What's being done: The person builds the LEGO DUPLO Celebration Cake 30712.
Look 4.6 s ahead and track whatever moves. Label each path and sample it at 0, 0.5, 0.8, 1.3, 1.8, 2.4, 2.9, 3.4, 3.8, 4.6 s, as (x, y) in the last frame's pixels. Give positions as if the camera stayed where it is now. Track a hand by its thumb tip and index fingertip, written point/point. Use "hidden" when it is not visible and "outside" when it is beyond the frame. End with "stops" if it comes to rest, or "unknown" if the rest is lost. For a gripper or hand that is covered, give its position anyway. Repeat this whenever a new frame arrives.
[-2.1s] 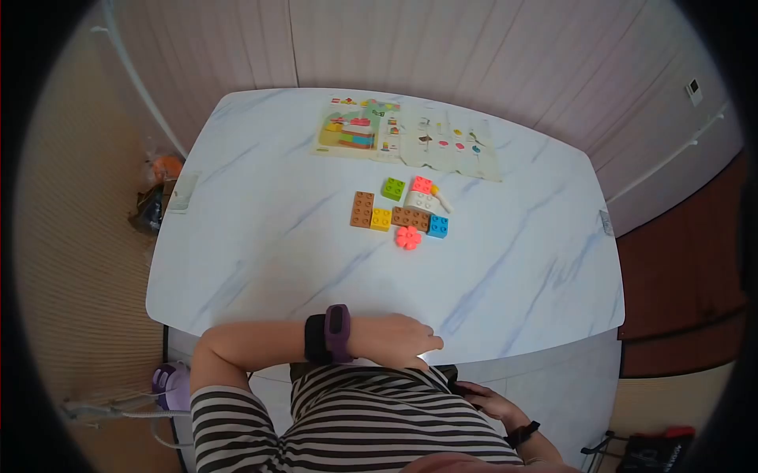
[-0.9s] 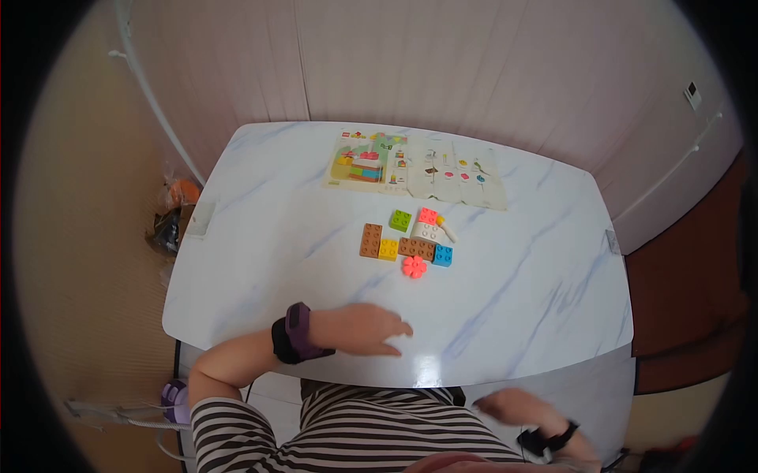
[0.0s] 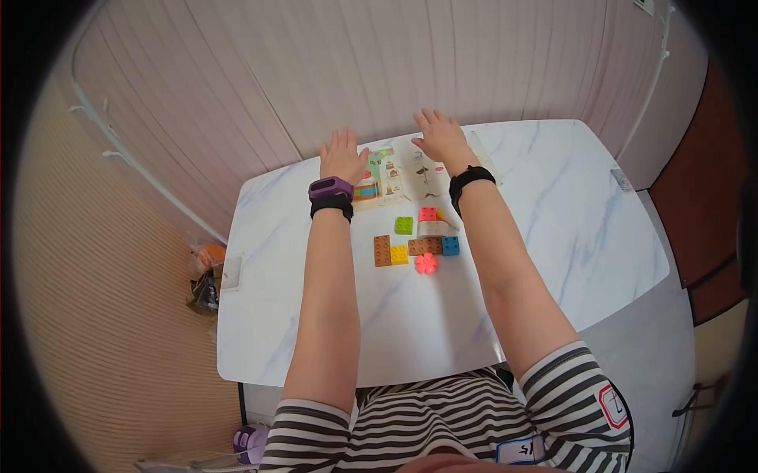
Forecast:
right hand: (415, 140)/(418, 116) (425, 145)/(426, 118) stops

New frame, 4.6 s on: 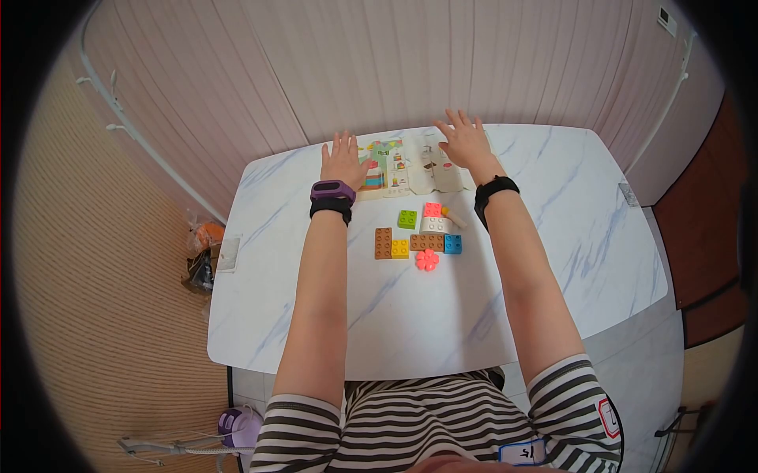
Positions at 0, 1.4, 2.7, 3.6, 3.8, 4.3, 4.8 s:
brown 2x4 plate: (426, 242) (426, 242) (426, 242) (420, 241) (420, 239) (417, 240) (403, 284)
left hand: (368, 161)/(351, 136) (367, 164)/(349, 142) (400, 264)/(397, 232) (383, 266)/(385, 240) (377, 266)/(380, 232) (383, 257)/(390, 232) (373, 246)/(379, 227)
right hand: (441, 145)/(437, 121) (450, 147)/(444, 122) (420, 243)/(411, 224) (444, 249)/(443, 242) (440, 247)/(441, 239) (431, 244)/(430, 236) (427, 288)/(425, 283)

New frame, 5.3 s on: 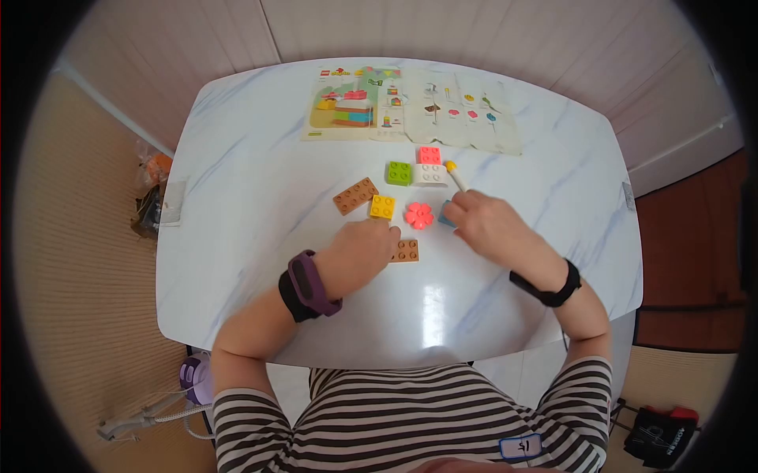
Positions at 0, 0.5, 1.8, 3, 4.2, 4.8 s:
blue 2x2 brick: (448, 214) (440, 224) (396, 230) (392, 241) stops
left hand: (380, 265)/(380, 246) (394, 254)/(395, 228) (390, 251)/(394, 221) (382, 255)/(385, 234) (384, 256)/(384, 239) (384, 255)/(380, 241)
right hand: (462, 227)/(458, 217) (449, 242)/(436, 218) (408, 247)/(401, 225) (406, 253)/(396, 235) (405, 251)/(402, 237) (404, 250)/(402, 238)

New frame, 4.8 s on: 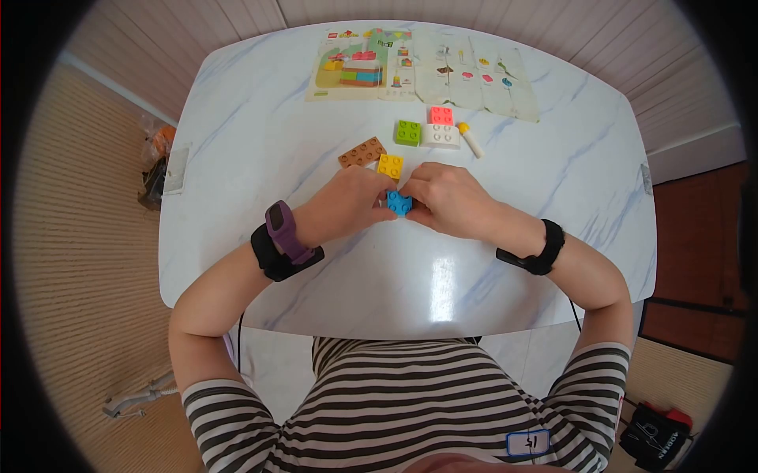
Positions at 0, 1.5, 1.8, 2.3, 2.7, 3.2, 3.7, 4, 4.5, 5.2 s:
coral pink 2x2 brick: (441, 116) (441, 116) (436, 120) (437, 121) (437, 123) (450, 111) (443, 163) (437, 190) (428, 196) (425, 203)
left hand: (390, 216)/(386, 202) (417, 169)/(400, 166) (412, 168)/(397, 166) (409, 169)/(393, 165) (428, 132)/(422, 115) (440, 128)/(435, 103) (440, 182)/(435, 159) (429, 205)/(427, 190) (427, 214)/(419, 194) (417, 213)/(414, 190)
right hand: (412, 213)/(410, 199) (444, 119)/(442, 106) (430, 123)/(430, 112) (431, 121)/(431, 118) (437, 123)/(434, 121) (453, 123)/(442, 107) (450, 183)/(445, 155) (449, 204)/(447, 189) (441, 207)/(437, 191) (433, 216)/(432, 195)

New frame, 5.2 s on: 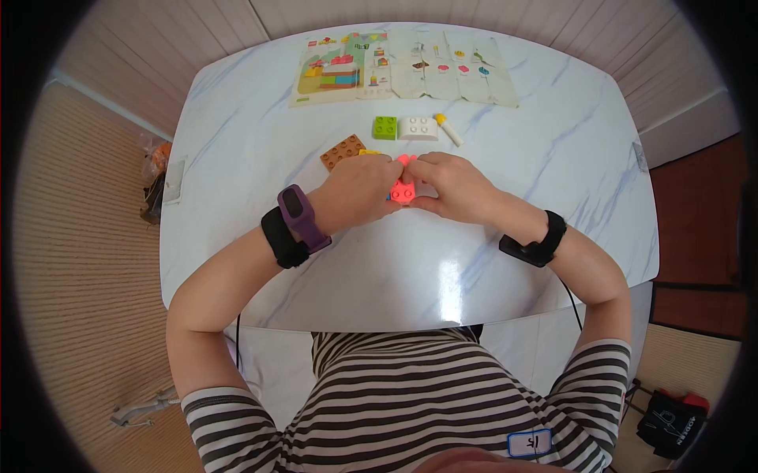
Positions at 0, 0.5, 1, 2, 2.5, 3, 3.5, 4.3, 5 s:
left hand: (396, 203)/(392, 181) (391, 208)/(390, 185) (389, 209)/(383, 188) (377, 211)/(385, 179) (375, 211)/(382, 184) (377, 214)/(378, 191) (357, 208)/(354, 175) (356, 135)/(354, 134) (352, 155)/(343, 150)
right hand: (412, 204)/(409, 183) (409, 205)/(410, 188) (405, 205)/(409, 191) (416, 196)/(412, 195) (408, 201)/(409, 192) (409, 205)/(406, 190) (413, 185)/(410, 175) (411, 130)/(410, 121) (398, 133)/(396, 123)

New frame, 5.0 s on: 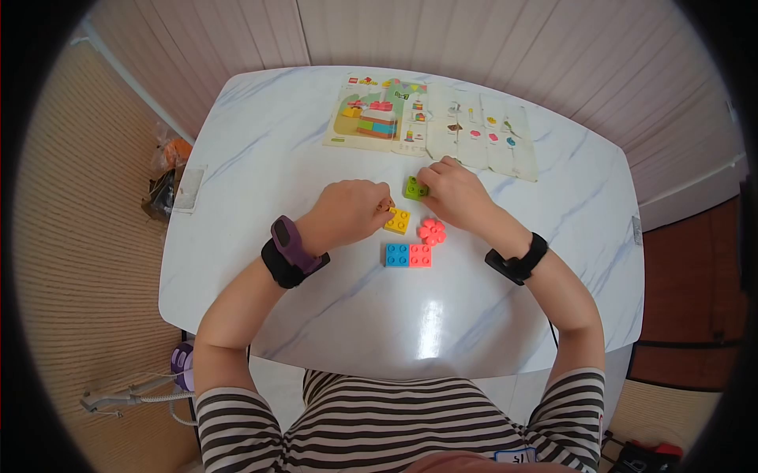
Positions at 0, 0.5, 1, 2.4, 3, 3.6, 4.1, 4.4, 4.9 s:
lime green 2x2 brick: (416, 188) (418, 196) (434, 226) (427, 228) (416, 231) (397, 246) (398, 254) stops
left hand: (385, 214)/(378, 206) (401, 215)/(401, 185) (438, 251)/(433, 222) (427, 251)/(425, 213) (412, 253)/(423, 211) (390, 264)/(392, 237) (391, 272)/(393, 246) stops
right hand: (429, 197)/(429, 187) (426, 213)/(428, 193) (442, 235)/(448, 226) (434, 245)/(431, 215) (438, 246)/(427, 217) (422, 267)/(430, 252) (423, 270)/(428, 250) (425, 264)/(426, 247) (427, 259)/(426, 246)

